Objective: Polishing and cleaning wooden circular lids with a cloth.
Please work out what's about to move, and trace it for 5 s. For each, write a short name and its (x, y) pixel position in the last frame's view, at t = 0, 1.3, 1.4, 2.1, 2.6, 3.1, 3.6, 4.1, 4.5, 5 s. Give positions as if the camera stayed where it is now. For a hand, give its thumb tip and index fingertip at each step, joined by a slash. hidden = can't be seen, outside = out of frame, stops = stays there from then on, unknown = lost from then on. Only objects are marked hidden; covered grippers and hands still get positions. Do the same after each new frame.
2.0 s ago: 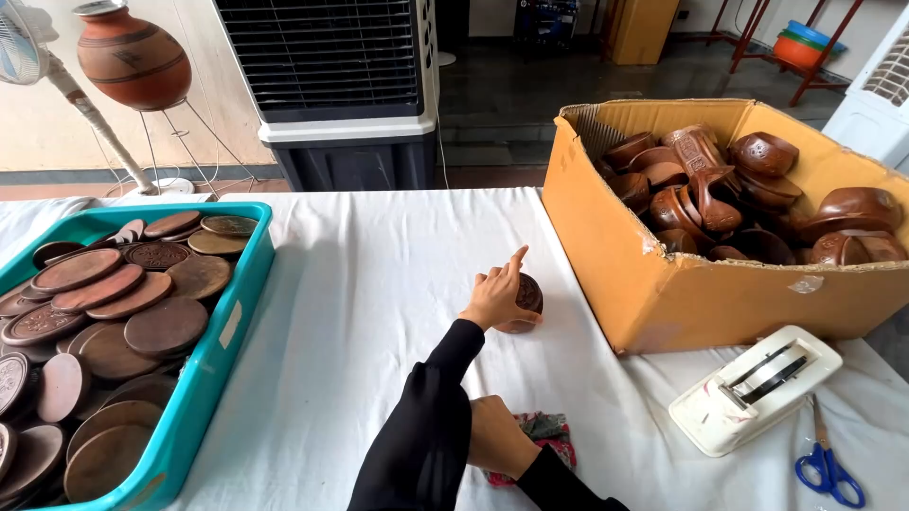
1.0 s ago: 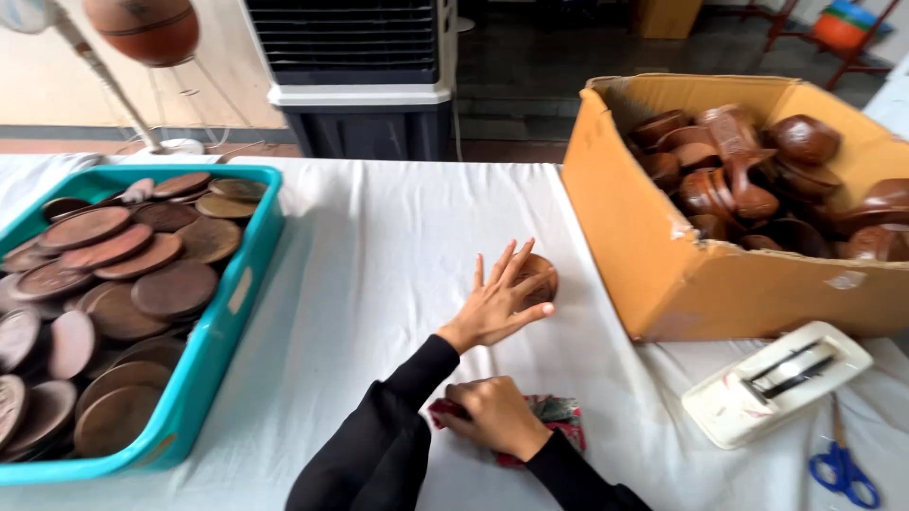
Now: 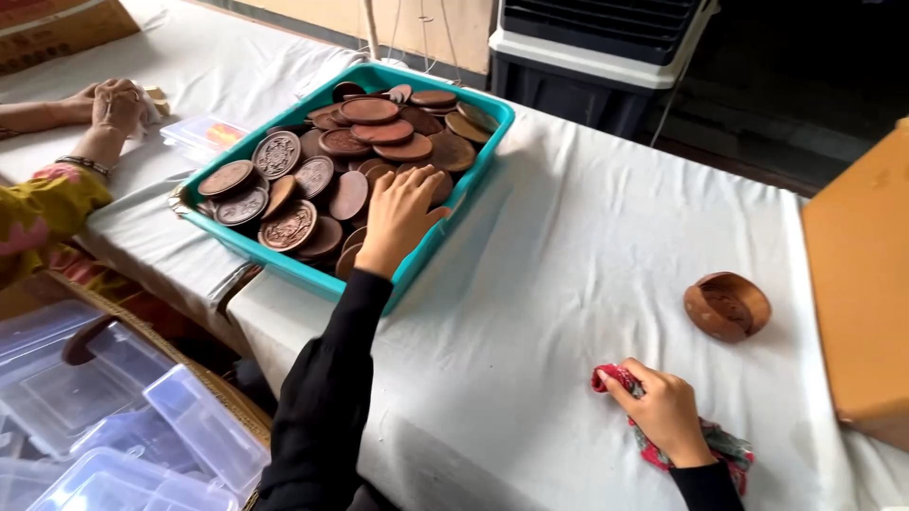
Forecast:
dark carved round wooden lid: (430, 186) (617, 286) (635, 318) (626, 315) (636, 314) (629, 308) (654, 327) (646, 342) (645, 333) (634, 324)
red and grey patterned cloth: (682, 430) (680, 413) (691, 406) (686, 397) (685, 403) (690, 411) (712, 418) (721, 421) (714, 417) (712, 422)
left hand: (448, 208)/(440, 177) (589, 258)/(649, 267) (612, 281)/(665, 296) (615, 278)/(660, 280) (621, 283)/(666, 286) (605, 271)/(650, 268) (633, 291)/(674, 290) (642, 301)/(681, 299) (634, 291)/(675, 288) (620, 286)/(654, 279)
right hand: (604, 379)/(620, 378) (660, 335)/(660, 345) (713, 326)/(705, 330) (622, 348)/(649, 300) (594, 373)/(620, 314) (598, 394)/(623, 324) (609, 402)/(635, 321) (628, 382)/(663, 312) (637, 374)/(674, 306) (626, 384)/(659, 311)

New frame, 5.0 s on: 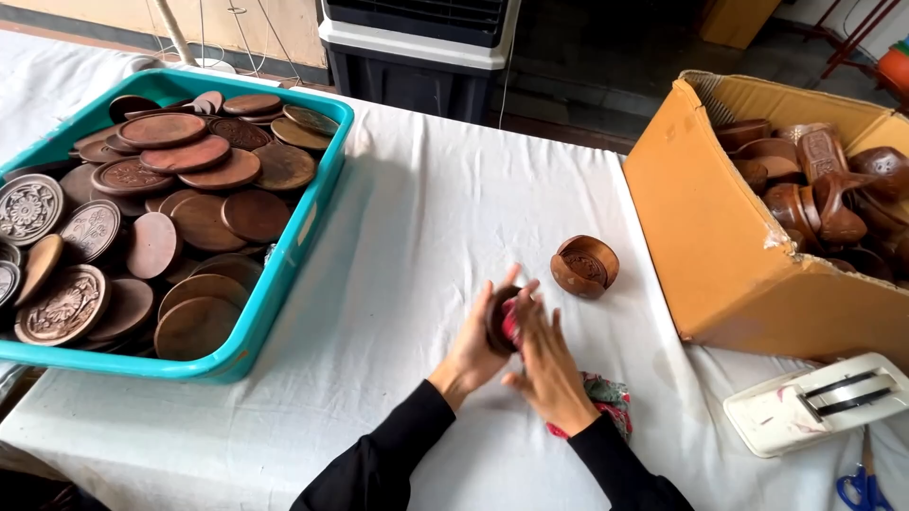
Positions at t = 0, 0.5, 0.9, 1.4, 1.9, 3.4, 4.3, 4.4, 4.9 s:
dark carved round wooden lid: (506, 318) (537, 325) (531, 352) (517, 320) (527, 321) (526, 317) (508, 315) (501, 312) (536, 329)
red and grey patterned cloth: (589, 395) (569, 404) (572, 404) (589, 403) (591, 401) (586, 387) (579, 395) (577, 395) (575, 405)
left hand: (486, 283)/(516, 267) (511, 299)/(527, 286) (528, 323)/(550, 316) (463, 285)/(519, 276) (487, 292)/(537, 285) (516, 304)/(527, 281) (472, 285)/(525, 279) (463, 279)/(518, 272) (536, 357)/(544, 289)
right hand: (509, 382)/(526, 299) (555, 324)/(548, 314) (545, 327)/(551, 325) (477, 396)/(486, 324) (486, 393)/(506, 310) (603, 302)/(604, 303) (479, 394)/(499, 307) (466, 410)/(479, 322) (560, 331)/(543, 297)

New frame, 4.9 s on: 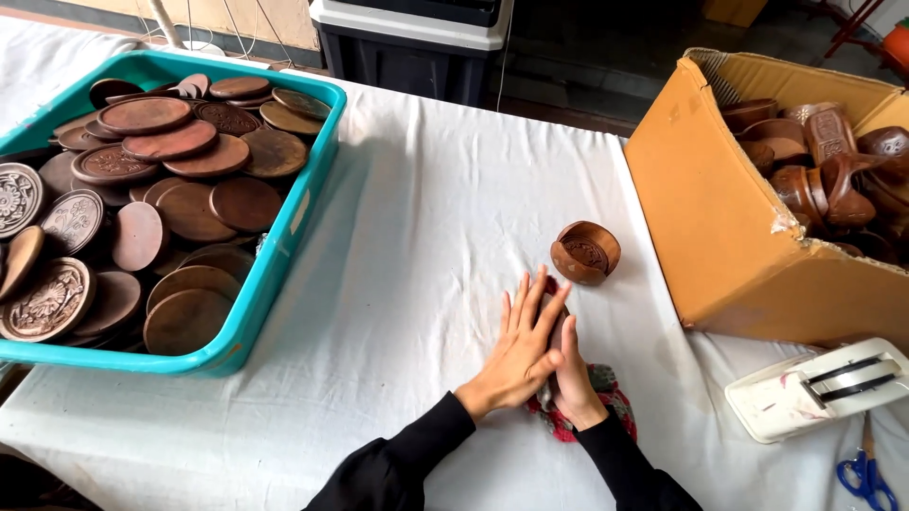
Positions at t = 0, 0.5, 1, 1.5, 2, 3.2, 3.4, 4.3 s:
dark carved round wooden lid: (551, 321) (545, 319) (538, 324) (509, 302) (546, 323) (519, 318) (539, 338) (552, 335)
red and grey patterned cloth: (589, 397) (560, 396) (573, 397) (604, 398) (582, 403) (616, 403) (612, 393) (569, 413)
left hand: (555, 350)/(558, 280) (561, 324)/(533, 259) (529, 293)/(557, 283) (459, 271)/(521, 263) (572, 359)/(557, 281) (489, 279)/(544, 276) (530, 298)/(567, 298) (588, 388)/(578, 299)
right hand: (575, 323)/(555, 289) (558, 311)/(541, 304) (563, 311)/(554, 334) (492, 377)/(497, 309) (575, 322)/(539, 301) (519, 356)/(527, 298) (549, 327)/(564, 275) (596, 305)/(531, 294)

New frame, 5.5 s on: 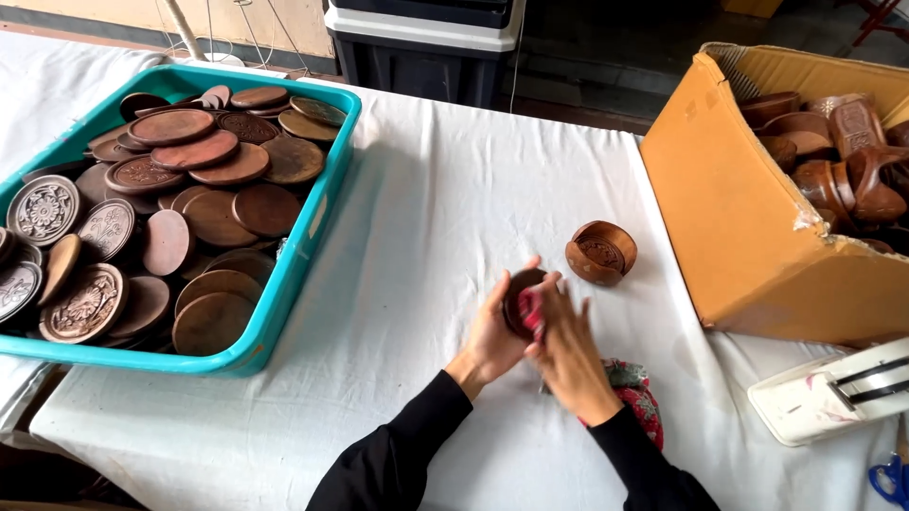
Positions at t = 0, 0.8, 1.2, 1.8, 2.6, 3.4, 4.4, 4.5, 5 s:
dark carved round wooden lid: (528, 302) (574, 321) (538, 304) (533, 314) (528, 303) (534, 311) (525, 321) (529, 304) (568, 339)
red and grey patterned cloth: (618, 389) (613, 389) (567, 395) (577, 371) (602, 392) (563, 390) (606, 394) (604, 391) (583, 403)
left hand: (501, 273)/(538, 260) (567, 332)/(572, 280) (573, 343)/(557, 271) (522, 288)/(539, 268) (494, 275)/(533, 261) (566, 338)/(562, 280) (501, 282)/(548, 276) (479, 275)/(534, 265) (583, 354)/(571, 287)
right hand: (535, 352)/(544, 283) (603, 319)/(569, 281) (562, 312)/(538, 309) (598, 305)/(589, 295) (517, 344)/(513, 296) (555, 311)/(540, 293) (515, 351)/(542, 281) (495, 388)/(507, 309) (614, 309)/(565, 281)

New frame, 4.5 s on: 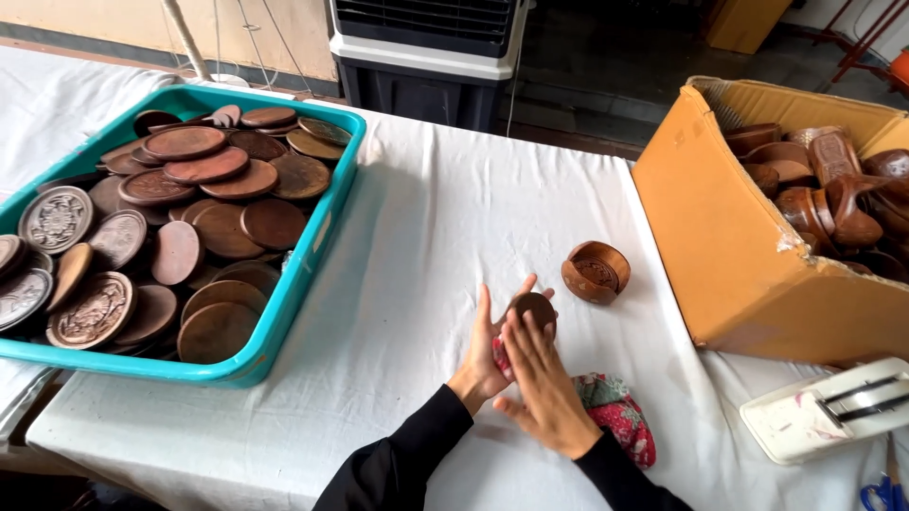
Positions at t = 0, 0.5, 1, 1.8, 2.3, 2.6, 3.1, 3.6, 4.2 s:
dark carved round wooden lid: (530, 319) (569, 354) (539, 328) (530, 323) (553, 354) (548, 337) (548, 343) (527, 329) (530, 325)
red and grey patterned cloth: (605, 406) (584, 419) (566, 391) (603, 411) (581, 407) (564, 414) (563, 406) (601, 387) (563, 384)
left hand: (481, 290)/(535, 281) (585, 368)/(572, 302) (534, 307)/(521, 271) (486, 294)/(546, 287) (542, 318)/(570, 305) (582, 371)/(572, 298) (544, 322)/(548, 304) (518, 306)/(537, 297) (499, 297)/(546, 291)
right hand: (498, 402)/(509, 324) (614, 325)/(565, 297) (570, 322)/(554, 317) (502, 397)/(514, 320) (575, 323)/(584, 284) (599, 327)/(546, 315) (562, 331)/(545, 318) (629, 312)/(637, 306) (532, 351)/(561, 286)

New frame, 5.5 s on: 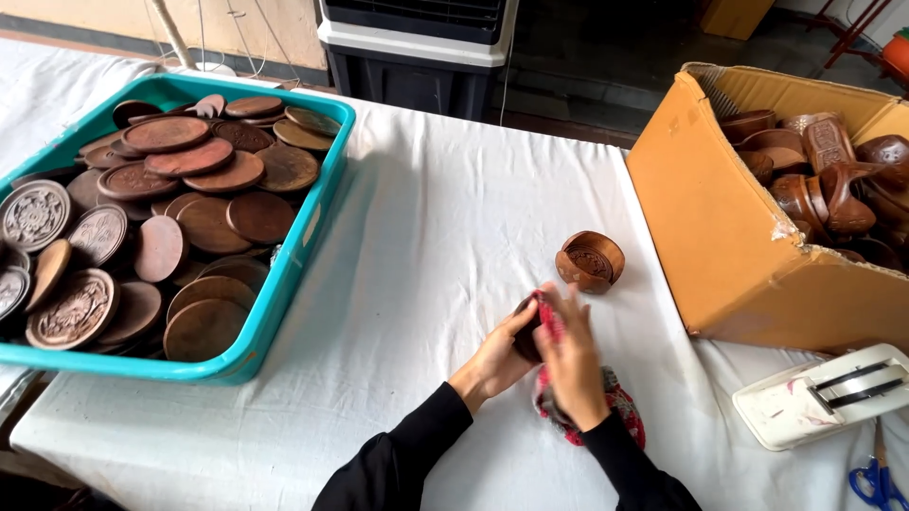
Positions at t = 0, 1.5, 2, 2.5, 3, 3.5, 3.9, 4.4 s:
dark carved round wooden lid: (530, 328) (544, 317) (543, 325) (540, 308) (558, 324) (539, 308) (599, 280) (588, 264)
red and grey patterned cloth: (571, 390) (564, 403) (574, 385) (600, 403) (568, 406) (570, 393) (603, 375) (602, 379)
left hand: (527, 303)/(549, 299) (563, 342)/(562, 290) (541, 308)/(553, 290) (486, 279)/(538, 271) (579, 366)/(582, 305) (558, 355)/(566, 299) (515, 304)/(536, 294) (525, 309)/(547, 305)
right hand: (539, 326)/(547, 285) (567, 330)/(544, 311) (573, 316)/(571, 306) (497, 377)/(515, 310) (601, 316)/(560, 304) (572, 322)/(560, 325) (626, 298)/(614, 304) (621, 300)/(620, 315)

